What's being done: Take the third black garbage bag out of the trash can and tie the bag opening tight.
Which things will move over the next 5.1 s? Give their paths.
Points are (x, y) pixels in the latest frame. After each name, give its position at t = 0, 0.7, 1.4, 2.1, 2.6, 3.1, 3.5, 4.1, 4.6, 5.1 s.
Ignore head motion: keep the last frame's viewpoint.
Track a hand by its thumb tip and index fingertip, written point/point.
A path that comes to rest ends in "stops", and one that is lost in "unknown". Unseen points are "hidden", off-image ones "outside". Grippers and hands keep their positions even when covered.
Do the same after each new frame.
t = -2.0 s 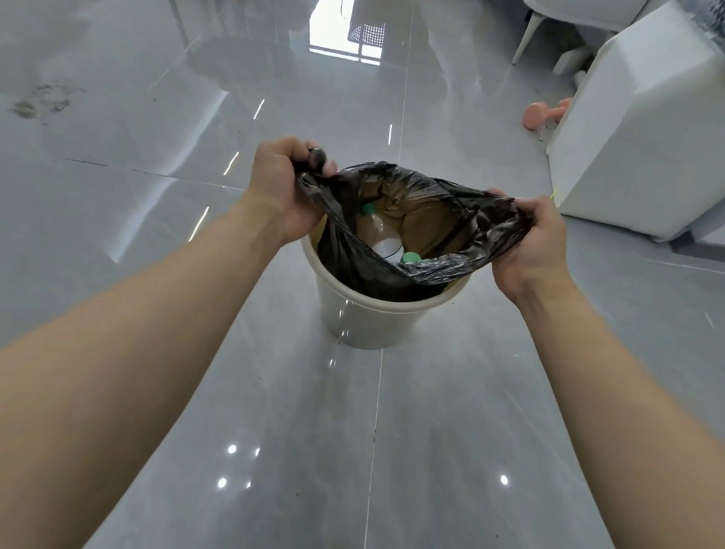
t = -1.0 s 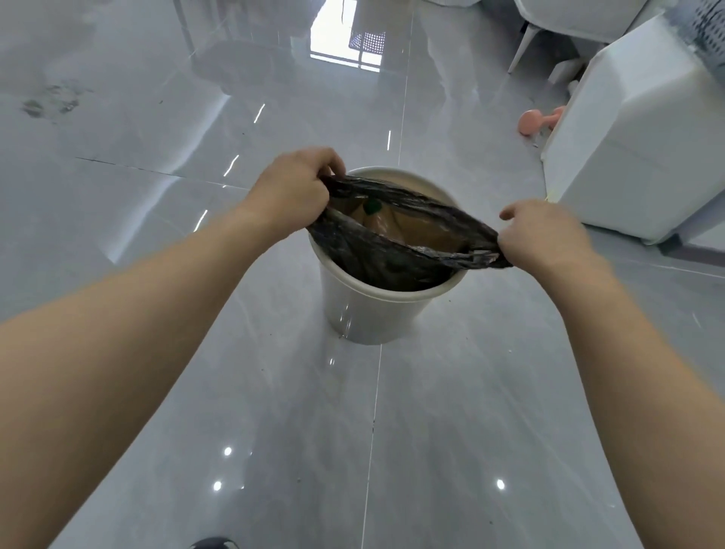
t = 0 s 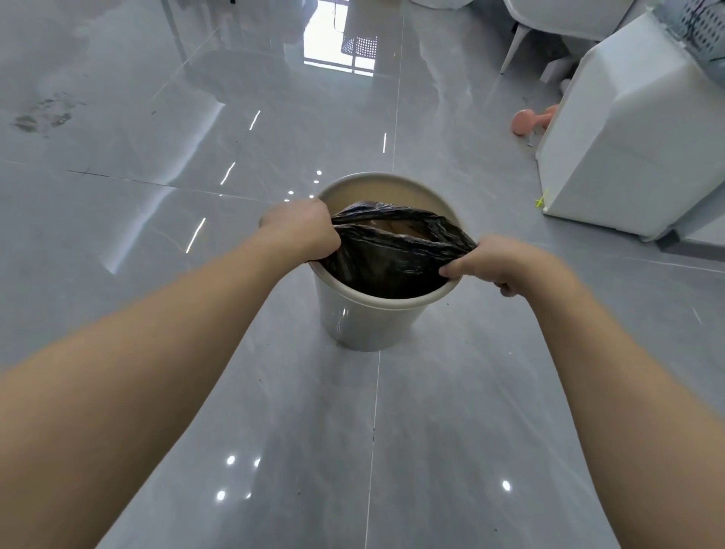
black garbage bag: (391, 249) (459, 118) (508, 426) (398, 413) (411, 425) (409, 434) (366, 466) (321, 467) (158, 337) (194, 368)
left hand: (318, 237)/(315, 238) (400, 18)/(422, 21) (492, 299)/(515, 309) (294, 368)/(288, 328) (360, 382)/(357, 333) (365, 374)/(373, 380) (286, 429)/(281, 428) (204, 416)/(203, 433) (164, 364)/(162, 390) (162, 372)/(140, 410)
right hand: (441, 271)/(469, 264) (583, 72)/(601, 84) (579, 300)/(538, 297) (508, 376)/(554, 409) (484, 381)/(525, 377) (470, 402)/(499, 330) (415, 405)/(434, 400) (331, 437)/(367, 451) (245, 333)/(259, 353) (269, 285)/(258, 294)

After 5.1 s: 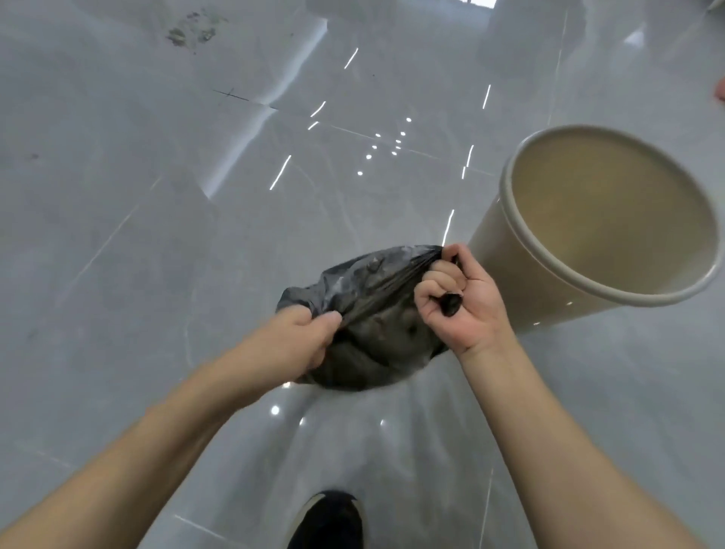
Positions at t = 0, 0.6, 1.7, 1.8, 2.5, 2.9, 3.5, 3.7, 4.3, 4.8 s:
black garbage bag: (368, 319) (388, 355) (370, 373) (366, 383) (352, 378) (365, 381) (392, 385) (385, 384) (370, 367) (374, 336)
left hand: (335, 315)/(321, 351) (365, 385)/(342, 396) (309, 318)/(312, 320) (310, 318)/(311, 320) (325, 291)/(339, 299) (350, 289)/(364, 303) (386, 299)/(400, 313) (384, 326)/(388, 306) (332, 333)/(343, 316) (339, 345)/(338, 339)
right hand: (447, 244)/(446, 253) (424, 283)/(420, 276) (343, 357)/(347, 361) (331, 368)/(344, 376) (343, 356)/(360, 360) (374, 350)/(382, 353) (412, 328)/(405, 315) (403, 345)/(415, 351) (396, 330)/(405, 333) (390, 314)/(386, 319)

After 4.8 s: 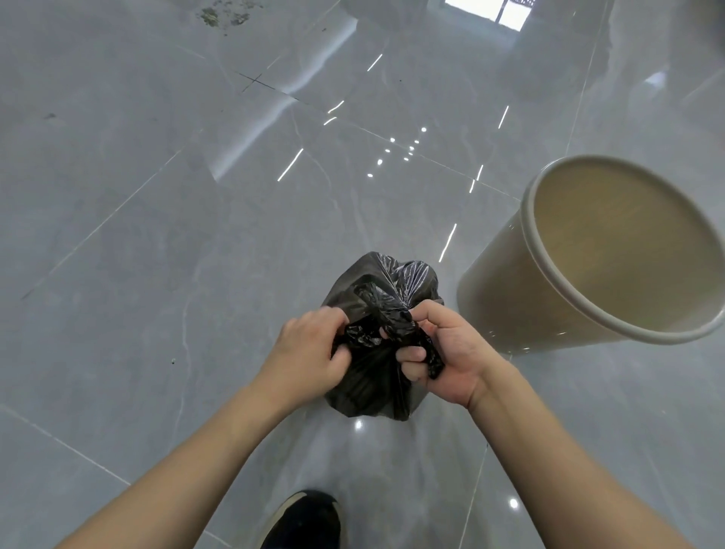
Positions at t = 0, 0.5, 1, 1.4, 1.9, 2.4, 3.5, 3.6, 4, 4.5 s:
black garbage bag: (379, 340) (375, 339) (371, 347) (368, 354) (366, 346) (383, 340) (373, 368) (372, 370) (381, 384) (427, 403)
left hand: (342, 345)/(342, 339) (352, 301)/(356, 296) (321, 292)/(320, 294) (312, 285)/(311, 300) (334, 331)/(309, 343) (331, 349)/(324, 355) (362, 310)/(364, 321) (370, 307)/(379, 315) (388, 296)/(404, 306) (412, 318)/(408, 302)
right hand: (399, 320)/(394, 324) (384, 315)/(388, 321) (404, 313)/(421, 310) (399, 343)/(419, 339) (398, 351)/(404, 347) (429, 344)/(450, 351) (391, 366)/(409, 373) (393, 362)/(412, 372) (421, 350)/(427, 356) (439, 340)/(437, 344)

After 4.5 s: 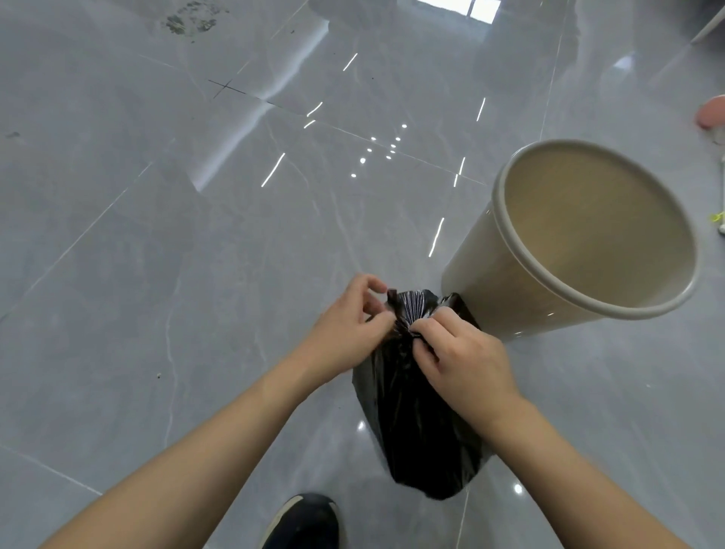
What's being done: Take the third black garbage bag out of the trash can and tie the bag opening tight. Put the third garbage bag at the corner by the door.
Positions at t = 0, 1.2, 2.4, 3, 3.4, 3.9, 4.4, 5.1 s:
black garbage bag: (413, 396) (390, 368) (342, 348) (340, 347) (340, 345) (343, 345) (322, 308) hidden
left hand: (393, 312)/(388, 297) (357, 309)/(368, 304) (318, 334)/(315, 305) (315, 321)/(314, 324) (272, 323)/(263, 328) (299, 312)/(294, 323) (251, 295)/(258, 314) unknown
right hand: (421, 332)/(419, 337) (403, 325)/(390, 312) (363, 313)/(358, 317) (355, 315)/(346, 316) (373, 293)/(362, 292) (368, 299)/(360, 300) (328, 276)/(345, 295) unknown

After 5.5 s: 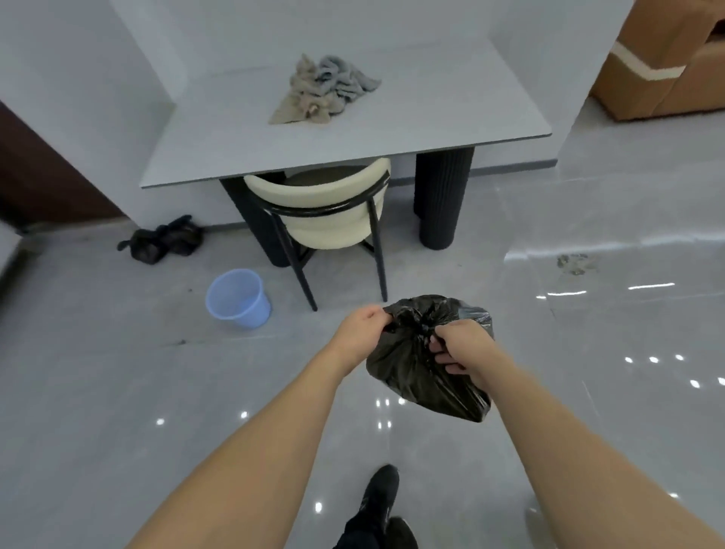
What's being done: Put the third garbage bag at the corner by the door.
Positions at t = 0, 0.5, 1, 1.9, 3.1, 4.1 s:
black garbage bag: (425, 357) (166, 418) outside outside (63, 167) (200, 236)
left hand: (386, 317)/(381, 332) (93, 387)/(122, 392) outside outside (51, 159)/(58, 167) (195, 222)/(199, 226)
right hand: (439, 337)/(435, 340) (177, 356)/(163, 371) outside outside (73, 156)/(66, 160) (207, 227)/(203, 230)

